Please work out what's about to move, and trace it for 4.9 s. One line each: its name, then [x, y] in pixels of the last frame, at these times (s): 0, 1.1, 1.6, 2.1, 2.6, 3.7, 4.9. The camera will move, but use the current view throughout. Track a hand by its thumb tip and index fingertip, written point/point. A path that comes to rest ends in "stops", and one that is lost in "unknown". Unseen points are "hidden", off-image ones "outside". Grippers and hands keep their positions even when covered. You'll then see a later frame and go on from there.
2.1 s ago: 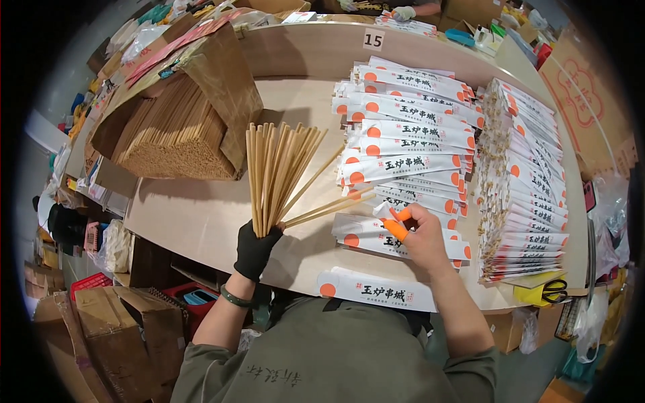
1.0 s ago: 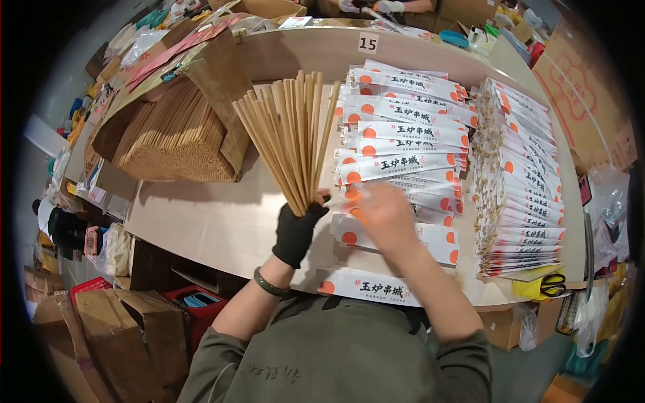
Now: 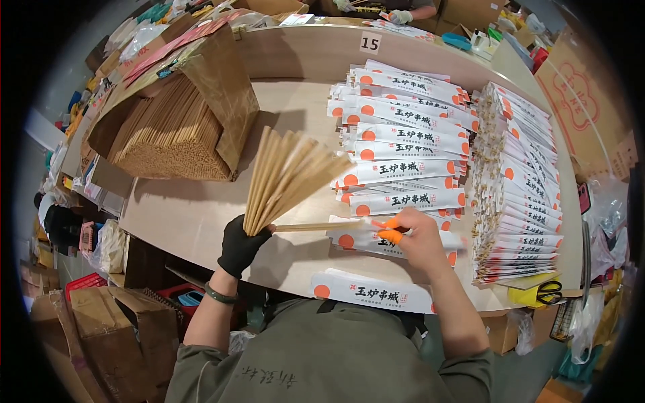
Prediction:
bundle of wooden chopsticks: [280, 179] [312, 174] [282, 180] [275, 185] [284, 189] [268, 170] [282, 152]
white printed chopstick sleeve: [411, 230] [406, 202] [406, 202] [406, 202] [406, 202] hidden hidden
white printed chopstick sleeve: hidden [396, 240] [392, 246] [398, 225] [408, 223] [381, 188] [381, 188]
white printed chopstick sleeve: hidden hidden hidden [389, 243] [389, 243] [406, 231] [409, 188]
left hand: [273, 230]/[266, 222] [312, 225]/[308, 225] [290, 227]/[287, 228] [272, 238]/[270, 235] [265, 240]/[265, 232] [274, 220]/[276, 221] [292, 201]/[294, 201]
right hand: [381, 232]/[388, 229] [357, 234]/[360, 220] [360, 257]/[359, 250] [371, 231]/[376, 228] [382, 231]/[383, 221] [372, 233]/[383, 232] [368, 256]/[369, 250]

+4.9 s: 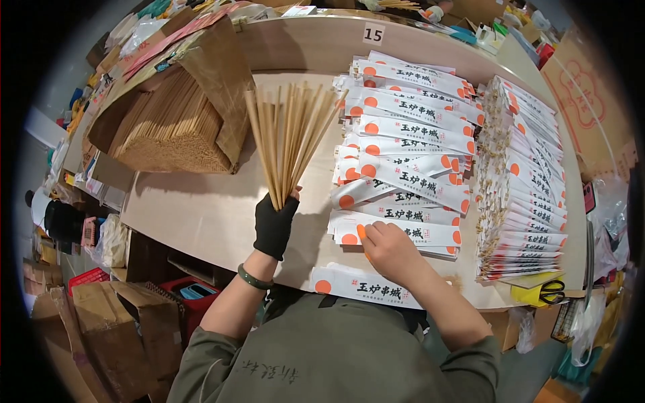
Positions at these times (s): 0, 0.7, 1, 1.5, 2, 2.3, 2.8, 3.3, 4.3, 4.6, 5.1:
bundle of wooden chopsticks: [285, 144] [288, 168] [291, 152] [282, 153] [281, 175] [292, 185] [298, 146] [287, 163] [297, 153] [280, 162] [272, 174]
white printed chopstick sleeve: [398, 236] [424, 213] [411, 205] [405, 194] [405, 194] [405, 194] hidden hidden hidden hidden hidden
white printed chopstick sleeve: hidden [397, 236] [397, 236] [402, 235] [421, 210] [414, 222] [410, 192] [410, 192] hidden hidden hidden
white printed chopstick sleeve: hidden hidden hidden hidden [400, 236] [400, 236] [401, 234] [417, 214] [409, 195] stops
left hand: [295, 193]/[297, 193] [279, 218]/[277, 216] [301, 209]/[305, 205] [290, 198]/[291, 198] [277, 218]/[275, 222] [275, 224]/[272, 223] [296, 191]/[299, 194] [288, 209]/[283, 214] [300, 196]/[301, 200] [288, 209]/[288, 214] [279, 221]/[277, 225]
right hand: [371, 249]/[373, 244] [394, 211]/[402, 210] [361, 222]/[363, 212] [368, 247]/[367, 238] [387, 211]/[395, 210] [383, 224]/[389, 219] [373, 246]/[372, 237] [385, 218]/[393, 221] [364, 245]/[362, 232] [368, 247]/[366, 239] [366, 244]/[368, 236]

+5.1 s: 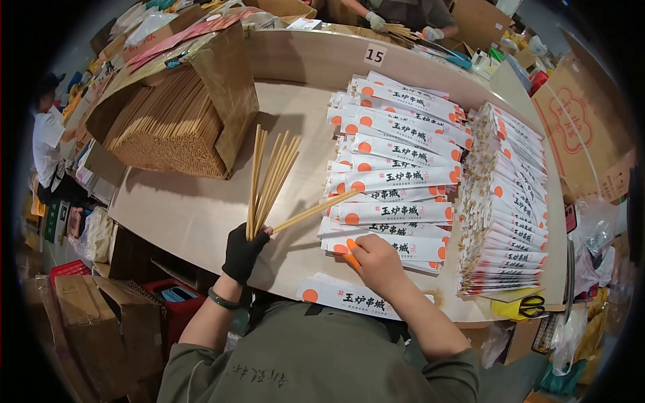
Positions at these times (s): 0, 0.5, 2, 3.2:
bundle of wooden chopsticks: [265, 183] [265, 187] [272, 160] [268, 192]
white printed chopstick sleeve: [385, 248] [401, 232] hidden hidden
left hand: [269, 230]/[267, 233] [257, 236]/[255, 235] [262, 201]/[261, 193] [273, 234]/[274, 238]
right hand: [353, 257]/[355, 249] [371, 239]/[377, 238] [419, 146]/[421, 134] [352, 266]/[354, 259]

